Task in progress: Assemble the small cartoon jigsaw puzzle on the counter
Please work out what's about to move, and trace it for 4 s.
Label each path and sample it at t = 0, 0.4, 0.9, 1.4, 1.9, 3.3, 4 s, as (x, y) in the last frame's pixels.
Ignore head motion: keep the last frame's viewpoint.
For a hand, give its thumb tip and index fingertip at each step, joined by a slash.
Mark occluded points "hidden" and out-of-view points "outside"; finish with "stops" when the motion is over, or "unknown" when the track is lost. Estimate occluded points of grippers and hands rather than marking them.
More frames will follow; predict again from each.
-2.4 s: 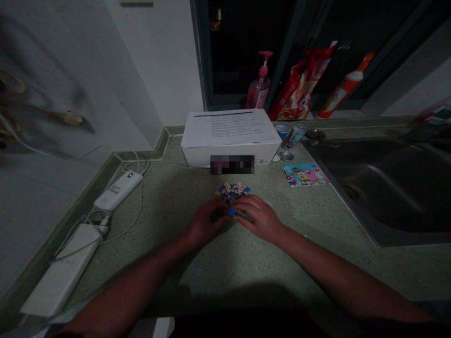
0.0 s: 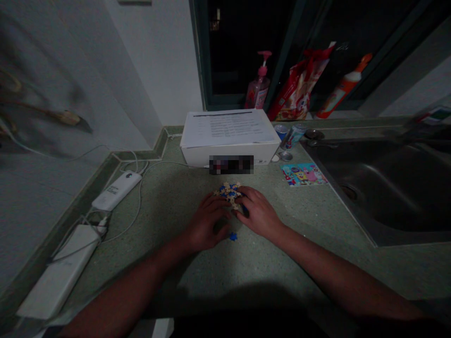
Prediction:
blue and yellow jigsaw piece: (237, 207) (238, 208) (235, 205) (233, 214) (231, 215) (236, 231) (235, 232)
left hand: (227, 226)/(231, 220) (227, 225)/(232, 218) (227, 224)/(232, 216) (231, 221)/(233, 209) (230, 218)/(232, 210) (233, 238)/(237, 228) (227, 220)/(232, 214)

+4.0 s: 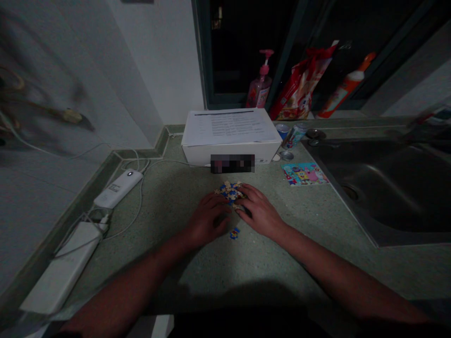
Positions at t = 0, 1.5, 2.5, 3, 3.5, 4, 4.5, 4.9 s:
right hand: (238, 209)/(233, 205) (233, 212)/(230, 210) (236, 209)/(233, 209) (234, 213)/(231, 207) (234, 215)/(231, 208) (235, 213)/(233, 207) (240, 208)/(235, 202) (251, 197)/(246, 194)

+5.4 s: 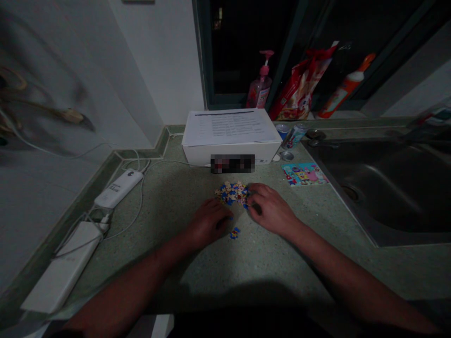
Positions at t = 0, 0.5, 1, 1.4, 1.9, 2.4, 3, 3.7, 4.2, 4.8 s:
blue jigsaw piece: (232, 222) (234, 229) (235, 231) stops
blue jigsaw piece: hidden (246, 207) (246, 207) (246, 207) (245, 203) (238, 212) (231, 214) (235, 224) (237, 230) (237, 230)
left hand: (227, 220)/(233, 219) (231, 226)/(236, 226) (233, 230)/(235, 231) (233, 228)/(236, 229) (232, 228)/(236, 227) (229, 218)/(232, 210) (232, 218)/(234, 212) (238, 235)/(240, 233) (229, 219)/(233, 216) (230, 220)/(233, 217)
right hand: (252, 206)/(248, 206) (251, 209)/(248, 206) (249, 210)/(246, 204) (249, 210)/(245, 204) (250, 208)/(248, 209) (239, 211)/(240, 209) (233, 215)/(238, 215) (236, 193)/(235, 196) (222, 175)/(222, 179) (221, 174)/(223, 178)

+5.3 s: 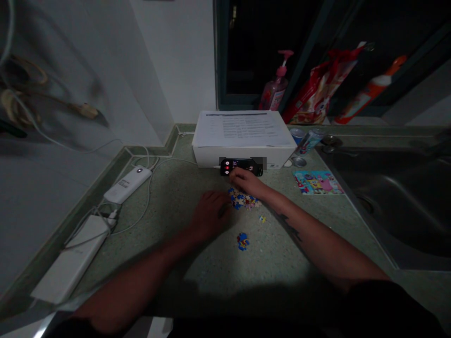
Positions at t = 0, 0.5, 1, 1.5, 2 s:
left hand: (228, 207)/(232, 203) (229, 195)/(230, 188) (231, 195)/(232, 192) (231, 195)/(231, 195) (230, 195)/(231, 196)

